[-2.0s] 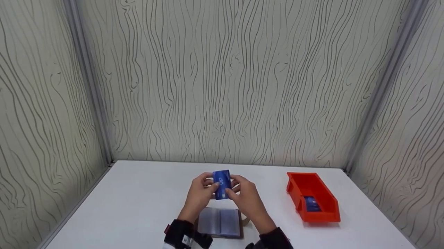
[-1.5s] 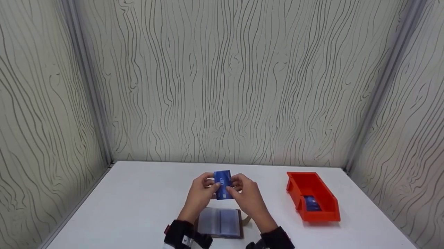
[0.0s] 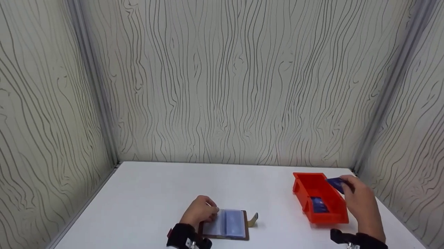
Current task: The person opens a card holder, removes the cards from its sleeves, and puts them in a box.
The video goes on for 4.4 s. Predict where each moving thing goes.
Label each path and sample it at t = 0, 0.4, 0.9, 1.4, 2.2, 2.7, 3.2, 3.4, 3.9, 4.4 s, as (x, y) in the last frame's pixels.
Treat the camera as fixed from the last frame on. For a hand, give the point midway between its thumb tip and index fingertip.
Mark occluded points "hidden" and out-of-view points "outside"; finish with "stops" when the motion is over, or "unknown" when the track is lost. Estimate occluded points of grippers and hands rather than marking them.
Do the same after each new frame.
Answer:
blue card: (337, 185) (333, 188) (328, 186) (320, 198) (320, 206) stops
right hand: (347, 186) (341, 190) (336, 192) (325, 203) (320, 194) (258, 210) (242, 233) (241, 233) (242, 234) (238, 230)

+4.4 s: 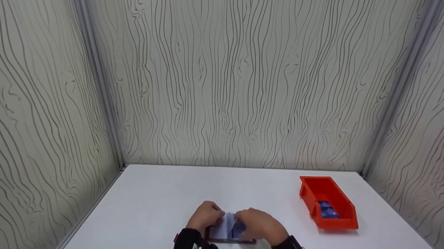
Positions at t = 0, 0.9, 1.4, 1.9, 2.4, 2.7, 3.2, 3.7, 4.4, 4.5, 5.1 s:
left hand: (228, 219) (226, 215) (218, 213) (216, 213) (217, 211) (224, 211) (235, 222) (232, 226) stops
right hand: (244, 234) (243, 224) (233, 234) (231, 240) (230, 241) (233, 239) (249, 231) (248, 235) (245, 235) (243, 235) (237, 232)

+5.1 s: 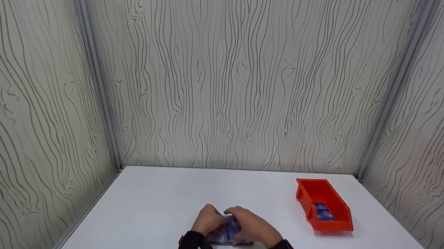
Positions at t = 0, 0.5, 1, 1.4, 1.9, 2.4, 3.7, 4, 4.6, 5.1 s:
right hand: (234, 234) (244, 238) (239, 236) (238, 238) (239, 237) (242, 237) (238, 239) stops

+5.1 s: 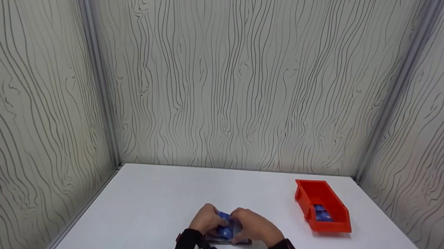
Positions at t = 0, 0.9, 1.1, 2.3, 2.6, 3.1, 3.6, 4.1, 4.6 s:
blue card: (225, 225) (220, 223) (219, 222) (217, 210) (221, 200) (233, 193) (238, 195) (258, 186) (291, 181)
left hand: (228, 227) (223, 222) (222, 222) (220, 211) (225, 202) (237, 195) (240, 200) (231, 223) (226, 232)
right hand: (235, 238) (236, 238) (237, 239) (236, 227) (237, 211) (241, 196) (245, 197) (265, 188) (300, 181)

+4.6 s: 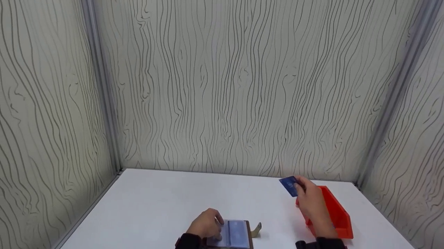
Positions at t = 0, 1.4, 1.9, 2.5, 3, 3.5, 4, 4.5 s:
blue card: (291, 186) (316, 208) (319, 212) stops
right hand: (300, 186) (318, 211) (321, 206) (274, 201) (239, 237) (239, 241) (236, 244) (243, 227)

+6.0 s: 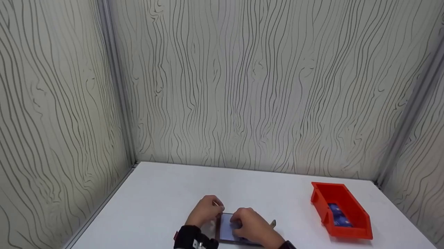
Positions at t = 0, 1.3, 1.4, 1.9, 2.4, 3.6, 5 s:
left hand: (229, 213) (248, 224) (248, 227) (244, 231) stops
right hand: (238, 233) (254, 233) (253, 235) (256, 236) (257, 237) (254, 237) (252, 239)

